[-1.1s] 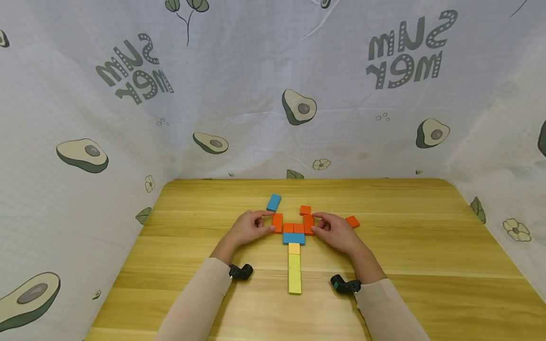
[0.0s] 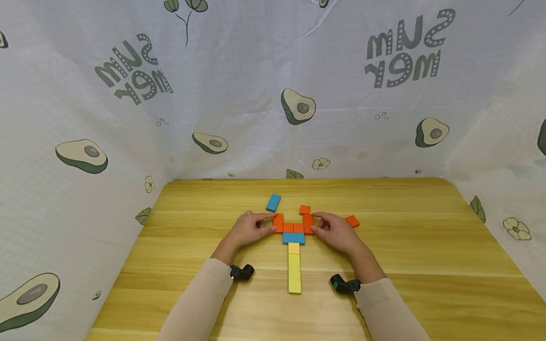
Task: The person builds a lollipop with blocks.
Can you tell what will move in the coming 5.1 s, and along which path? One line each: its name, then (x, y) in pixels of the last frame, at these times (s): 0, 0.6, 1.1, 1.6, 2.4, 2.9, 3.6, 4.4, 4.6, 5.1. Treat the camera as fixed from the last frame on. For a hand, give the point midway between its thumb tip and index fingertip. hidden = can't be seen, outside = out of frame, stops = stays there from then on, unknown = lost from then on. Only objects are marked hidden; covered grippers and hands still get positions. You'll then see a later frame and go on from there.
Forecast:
small orange square block: (352, 221) (352, 221) (352, 221) (351, 221) (349, 222) (341, 219) (309, 216) (288, 217) stops
right hand: (322, 223) (322, 223) (344, 213) (363, 220) (362, 226) (352, 223) (321, 219) (300, 218) stops

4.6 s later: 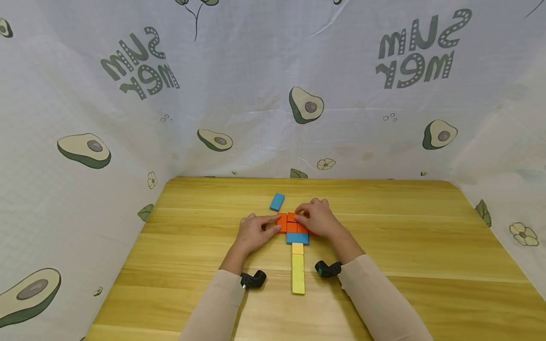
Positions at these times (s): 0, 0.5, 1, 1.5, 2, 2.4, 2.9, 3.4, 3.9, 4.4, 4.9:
small orange square block: hidden hidden (309, 209) (307, 208) (314, 203) (313, 204) (305, 207) (302, 214) (302, 217) stops
right hand: (305, 218) (306, 216) (321, 207) (321, 206) (327, 204) (326, 207) (317, 211) (313, 216) (313, 219) (321, 218) (324, 221)

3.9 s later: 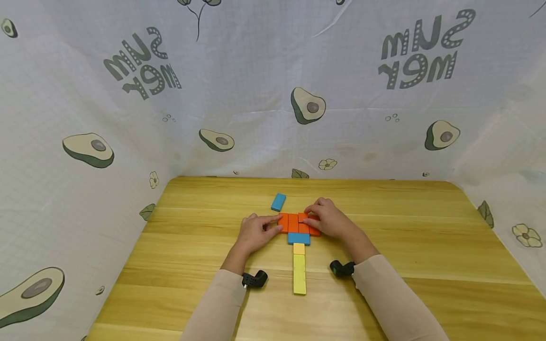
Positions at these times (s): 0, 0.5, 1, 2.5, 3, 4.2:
left hand: (293, 223) (293, 223) (293, 223) (288, 207) (286, 206) unknown
right hand: (314, 220) (322, 219) (326, 222) (329, 218) (330, 218) unknown

